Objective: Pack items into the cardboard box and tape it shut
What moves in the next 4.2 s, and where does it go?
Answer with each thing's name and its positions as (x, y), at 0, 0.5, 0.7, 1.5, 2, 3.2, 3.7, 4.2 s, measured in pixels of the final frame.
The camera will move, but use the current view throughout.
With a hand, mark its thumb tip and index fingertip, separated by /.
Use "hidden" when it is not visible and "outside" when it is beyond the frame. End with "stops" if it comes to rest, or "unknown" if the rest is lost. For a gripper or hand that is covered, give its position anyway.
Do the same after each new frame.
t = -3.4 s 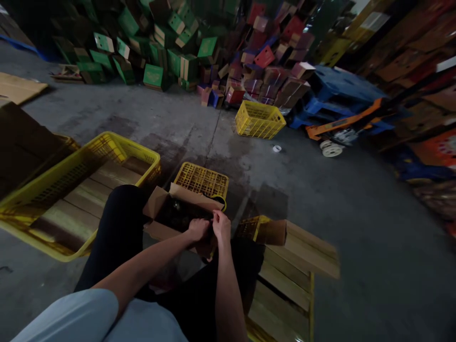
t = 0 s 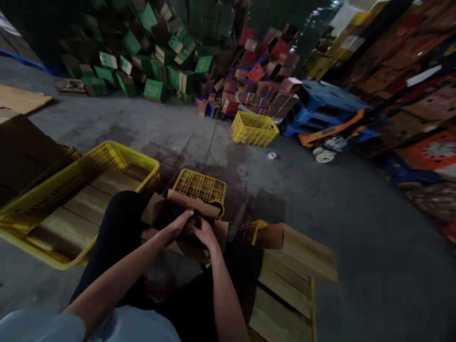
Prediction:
open brown cardboard box: (185, 226) (185, 226) (185, 226) (183, 228) (178, 232) (182, 222) stops
right hand: (193, 223)/(192, 215) (205, 224)/(201, 213) (203, 225)/(199, 217) (213, 223)/(208, 215) (205, 231)/(200, 225) (197, 225)/(192, 221) (195, 227)/(189, 219) (192, 227)/(186, 221)

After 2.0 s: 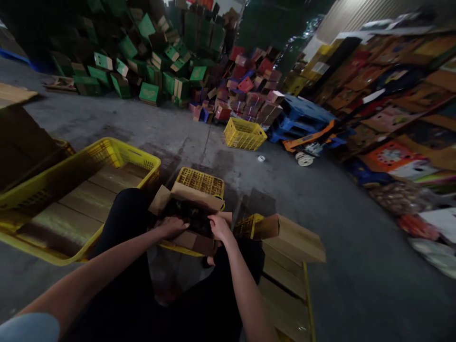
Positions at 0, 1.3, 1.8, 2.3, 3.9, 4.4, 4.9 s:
open brown cardboard box: (190, 220) (193, 210) stops
left hand: (185, 226)/(186, 226) (178, 214)/(182, 213) (179, 215)/(178, 212) (180, 215)/(180, 211) (182, 217)/(190, 209) stops
right hand: (212, 221)/(207, 216) (203, 217)/(197, 214) (201, 219)/(194, 212) (198, 220)/(192, 214) (211, 213)/(207, 209) (207, 214)/(202, 213) (205, 217)/(200, 215)

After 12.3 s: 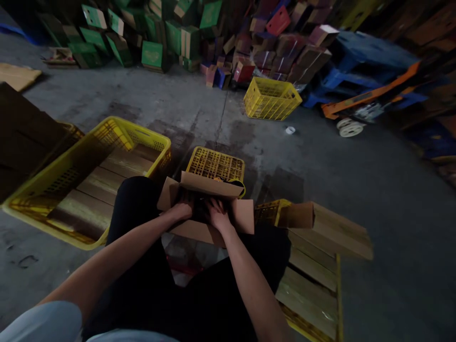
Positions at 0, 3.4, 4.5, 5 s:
open brown cardboard box: (204, 209) (214, 205) stops
left hand: (191, 209)/(199, 197) (184, 202)/(187, 188) stops
right hand: (206, 213)/(205, 200) (250, 226)/(256, 213) (242, 227)/(246, 213) (244, 227)/(247, 213)

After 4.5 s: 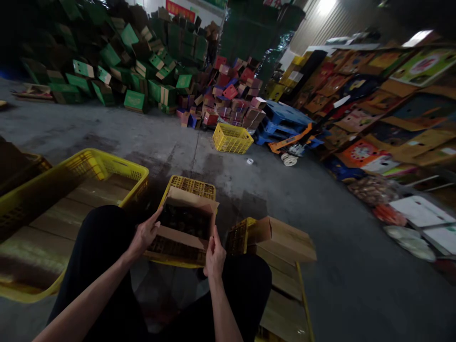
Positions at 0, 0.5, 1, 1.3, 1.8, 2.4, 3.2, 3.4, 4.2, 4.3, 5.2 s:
left hand: (159, 222)/(161, 207) (160, 222)/(163, 208) (160, 220)/(166, 209) (163, 221)/(169, 211) (165, 223)/(171, 215) stops
right hand: (212, 238)/(215, 226) (213, 238)/(216, 227) (211, 236)/(215, 226) (210, 236)/(213, 226) (209, 236)/(213, 226) (209, 236)/(212, 226) (207, 238)/(211, 226) (206, 238)/(208, 226) (204, 236)/(205, 227) stops

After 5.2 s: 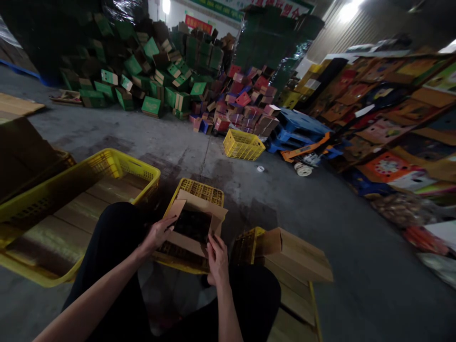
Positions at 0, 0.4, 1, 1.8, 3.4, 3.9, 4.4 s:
left hand: (173, 226)/(179, 219) (173, 226)/(178, 218) (175, 227)/(180, 222) (174, 230)/(178, 225) (176, 230)/(178, 229) (177, 228)/(178, 229) (172, 214)/(174, 220)
right hand: (210, 243)/(208, 234) (210, 242)/(207, 234) (210, 241)/(208, 234) (211, 241)/(208, 233) (203, 243)/(204, 237) (213, 262)/(208, 238) (211, 246)/(211, 238)

